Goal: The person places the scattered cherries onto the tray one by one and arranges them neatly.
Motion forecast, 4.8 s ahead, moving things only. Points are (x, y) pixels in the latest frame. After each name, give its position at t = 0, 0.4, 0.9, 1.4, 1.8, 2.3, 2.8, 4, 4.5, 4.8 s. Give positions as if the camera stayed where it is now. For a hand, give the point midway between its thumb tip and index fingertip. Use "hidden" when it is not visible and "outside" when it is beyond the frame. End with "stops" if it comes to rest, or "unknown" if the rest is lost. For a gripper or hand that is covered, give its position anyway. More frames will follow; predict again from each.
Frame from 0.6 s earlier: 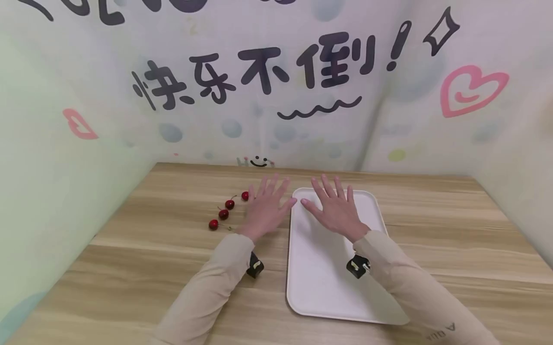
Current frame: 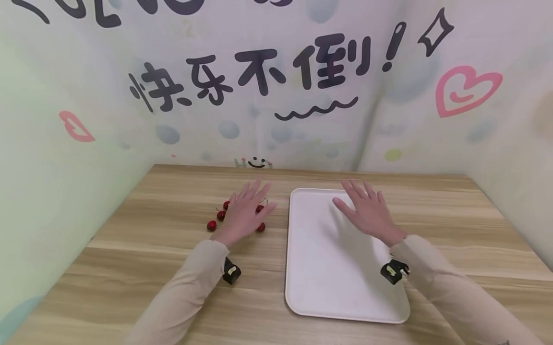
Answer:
left hand: (273, 194) (263, 206) (257, 219) (255, 223) (256, 223) (257, 224) (256, 225) (259, 216) (262, 213) (262, 210)
right hand: (338, 191) (363, 197) (373, 209) stops

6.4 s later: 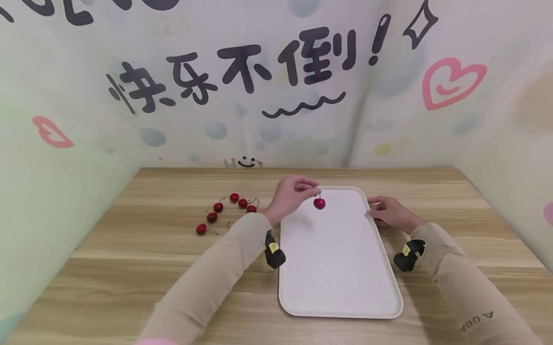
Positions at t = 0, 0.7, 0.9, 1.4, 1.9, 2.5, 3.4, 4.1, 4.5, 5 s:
red cherry with stem: (320, 203) (342, 220) (348, 221) (355, 222) stops
left hand: (318, 188) (344, 204) (349, 205) (353, 207) (352, 207) (351, 204) (349, 204) (348, 204) (348, 201) (321, 204)

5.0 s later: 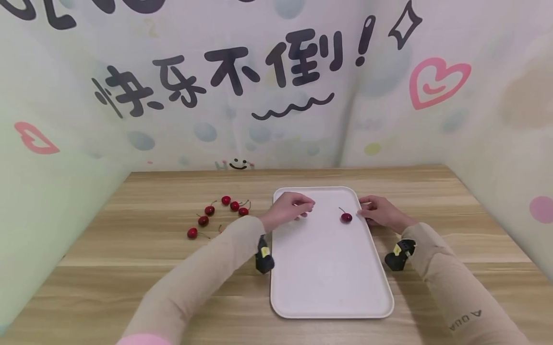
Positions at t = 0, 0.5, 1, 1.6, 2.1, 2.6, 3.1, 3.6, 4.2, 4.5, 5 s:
red cherry with stem: (243, 212) (243, 212) (243, 212) (243, 212) (244, 212) (243, 212) (241, 216) (240, 220) (240, 226) (243, 228) (260, 229)
left hand: (312, 204) (275, 199) (257, 206) (256, 211) (255, 212) (254, 212) (253, 217) (250, 217) (250, 215) (251, 215) (264, 215)

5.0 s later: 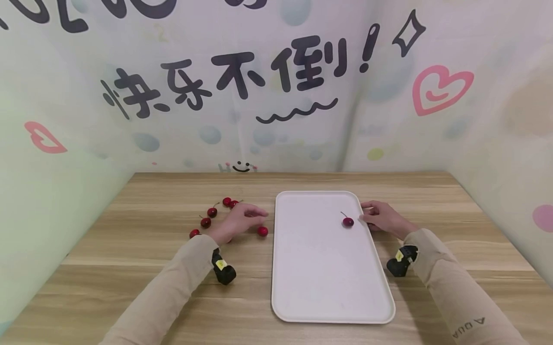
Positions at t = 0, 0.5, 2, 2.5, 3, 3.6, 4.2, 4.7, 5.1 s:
red cherry with stem: (263, 231) (276, 230) (323, 221) (329, 221) stops
left hand: (266, 217) (279, 216) (331, 210) (334, 207) (334, 207) (333, 207) (335, 206) (333, 207) (330, 206)

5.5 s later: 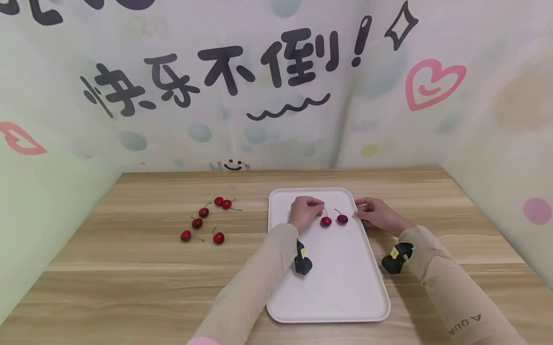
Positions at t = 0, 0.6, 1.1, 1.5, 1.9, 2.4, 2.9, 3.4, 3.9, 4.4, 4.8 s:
left hand: (323, 205) (321, 206) (320, 207) (320, 207) (318, 201) (285, 195) (245, 194) (235, 199) (239, 207) (238, 214) (238, 218)

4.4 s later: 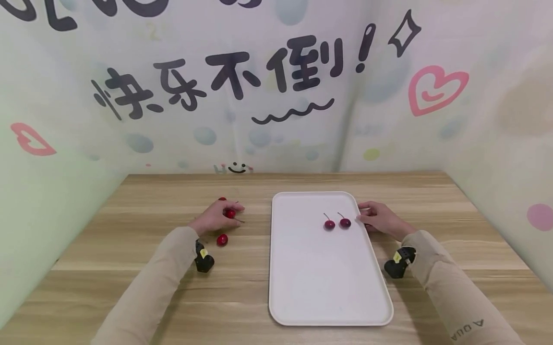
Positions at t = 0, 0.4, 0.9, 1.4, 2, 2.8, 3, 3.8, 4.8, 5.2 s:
red cherry with stem: (230, 214) (230, 216) (231, 222) (234, 226) (242, 224) (262, 222) (270, 221) (305, 222) (317, 228) (316, 226)
left hand: (242, 216) (242, 220) (242, 220) (242, 215) (241, 211) (261, 207) (268, 205) (305, 207) (318, 213) (316, 211)

